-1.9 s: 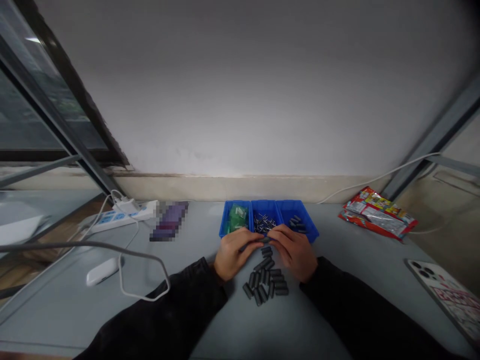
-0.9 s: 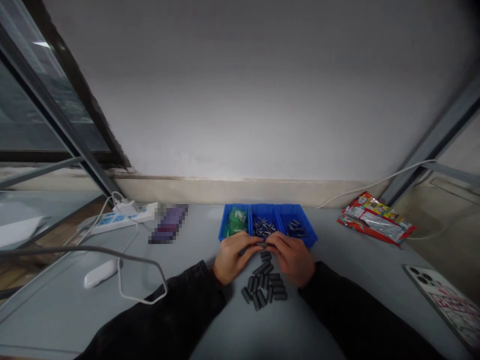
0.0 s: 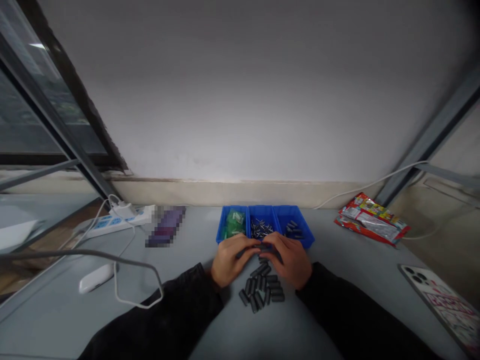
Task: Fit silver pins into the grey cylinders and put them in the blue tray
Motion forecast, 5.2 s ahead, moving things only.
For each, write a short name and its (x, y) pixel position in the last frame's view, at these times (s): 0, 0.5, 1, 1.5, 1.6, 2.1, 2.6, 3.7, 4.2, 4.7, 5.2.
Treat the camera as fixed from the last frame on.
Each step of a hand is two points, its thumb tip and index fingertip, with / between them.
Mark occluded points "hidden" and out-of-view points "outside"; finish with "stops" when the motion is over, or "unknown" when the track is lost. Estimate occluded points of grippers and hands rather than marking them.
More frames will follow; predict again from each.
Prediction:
grey cylinder: (263, 246) (291, 217) hidden hidden hidden hidden hidden hidden hidden hidden hidden
left hand: (258, 250)/(262, 244) (258, 249)/(261, 247) (261, 262)/(261, 254) (260, 263)/(255, 255) (260, 263)/(256, 256) (263, 259)/(262, 254) (258, 252)/(262, 248) (259, 255)/(262, 251) (258, 253)/(261, 250) (259, 253)/(262, 250) (262, 259)/(265, 258)
right hand: (264, 249)/(264, 247) (290, 221)/(291, 220) (284, 227)/(283, 227) (266, 255)/(264, 256) (265, 255)/(264, 257) (265, 256)/(264, 257) (269, 251)/(263, 248) (268, 250)/(266, 251) (267, 251)/(264, 251) (265, 255)/(262, 246) (267, 254)/(268, 256)

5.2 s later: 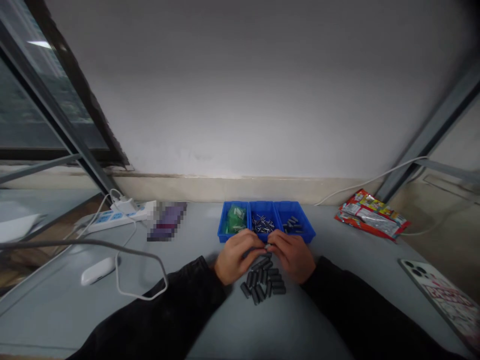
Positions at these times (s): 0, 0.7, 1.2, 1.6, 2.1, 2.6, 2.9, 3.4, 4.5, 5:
grey cylinder: (267, 247) (264, 243) (263, 243) (266, 245) (265, 244) (262, 246) (264, 247) (267, 247) (291, 217) hidden
left hand: (263, 253)/(266, 252) (259, 247)/(264, 242) (260, 248)/(264, 243) (261, 249)/(265, 245) (260, 247)/(260, 246) (261, 248)/(261, 247) (262, 251)/(263, 248) (261, 249)/(263, 248) (264, 255)/(266, 249) (263, 258)/(263, 256)
right hand: (268, 248)/(269, 251) (269, 247)/(265, 243) (265, 247)/(264, 244) (267, 245)/(266, 246) (267, 247)/(264, 244) (268, 246)/(264, 244) (268, 246)/(266, 247) (267, 250)/(265, 248) (293, 217)/(292, 217) (290, 221)/(285, 220)

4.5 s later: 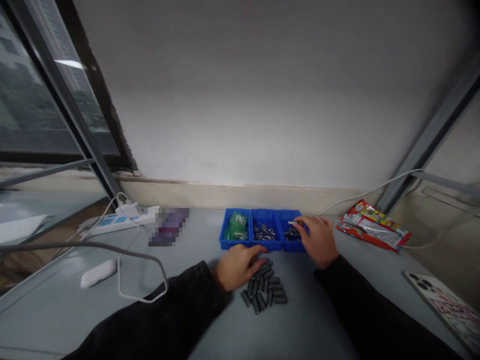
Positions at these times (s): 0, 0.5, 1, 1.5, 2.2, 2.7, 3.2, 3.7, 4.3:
grey cylinder: (266, 261) (263, 259) (264, 250) stops
left hand: (266, 261)/(267, 255) (265, 264)/(265, 262) (265, 253)/(266, 252) stops
right hand: (295, 223)/(294, 223) (291, 227)/(287, 226) (268, 255)/(267, 251) (270, 252)/(270, 251) stops

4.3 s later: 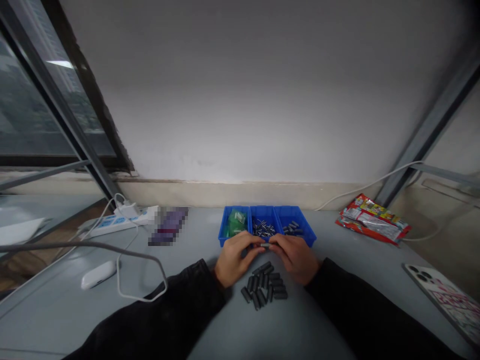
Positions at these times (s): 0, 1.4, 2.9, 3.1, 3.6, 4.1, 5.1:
grey cylinder: (265, 245) (298, 224) hidden hidden hidden hidden hidden
left hand: (263, 249)/(265, 244) (269, 268)/(268, 264) (268, 266)/(263, 265) (268, 264)/(264, 263) (269, 263)/(266, 260) (270, 264)/(267, 259) (269, 260)/(269, 256)
right hand: (270, 248)/(269, 246) (298, 220)/(297, 222) (291, 222)/(289, 230) (289, 225)/(285, 227) (285, 228)/(285, 218) (284, 228)/(287, 215) (277, 245)/(279, 242)

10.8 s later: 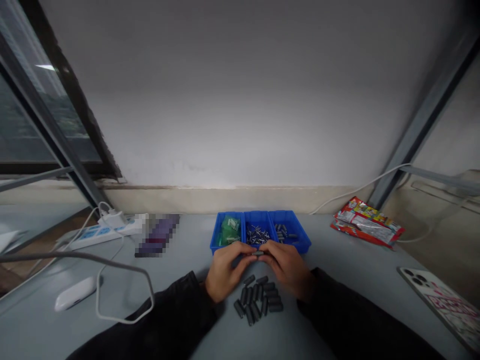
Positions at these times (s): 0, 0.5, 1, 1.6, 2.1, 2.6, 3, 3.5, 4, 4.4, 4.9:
grey cylinder: (258, 253) (257, 251) (256, 249) (257, 253) (256, 251) (258, 254) (258, 252) (272, 232) (292, 230) hidden hidden
left hand: (254, 257)/(256, 254) (254, 255)/(255, 251) (253, 254)/(254, 251) (255, 258)/(255, 254) (254, 254)/(254, 252) (256, 259)/(256, 257) (255, 256)/(255, 256) (257, 257)/(257, 259) (256, 270)/(257, 271) (258, 278)/(252, 277) (256, 278)/(252, 277)
right hand: (259, 257)/(260, 255) (263, 253)/(260, 253) (262, 256)/(258, 252) (264, 253)/(260, 255) (261, 254)/(259, 249) (263, 254)/(260, 258) (262, 253)/(262, 260) (275, 232)/(275, 236) (293, 227)/(295, 231) (291, 221)/(292, 225) (286, 230)/(279, 231)

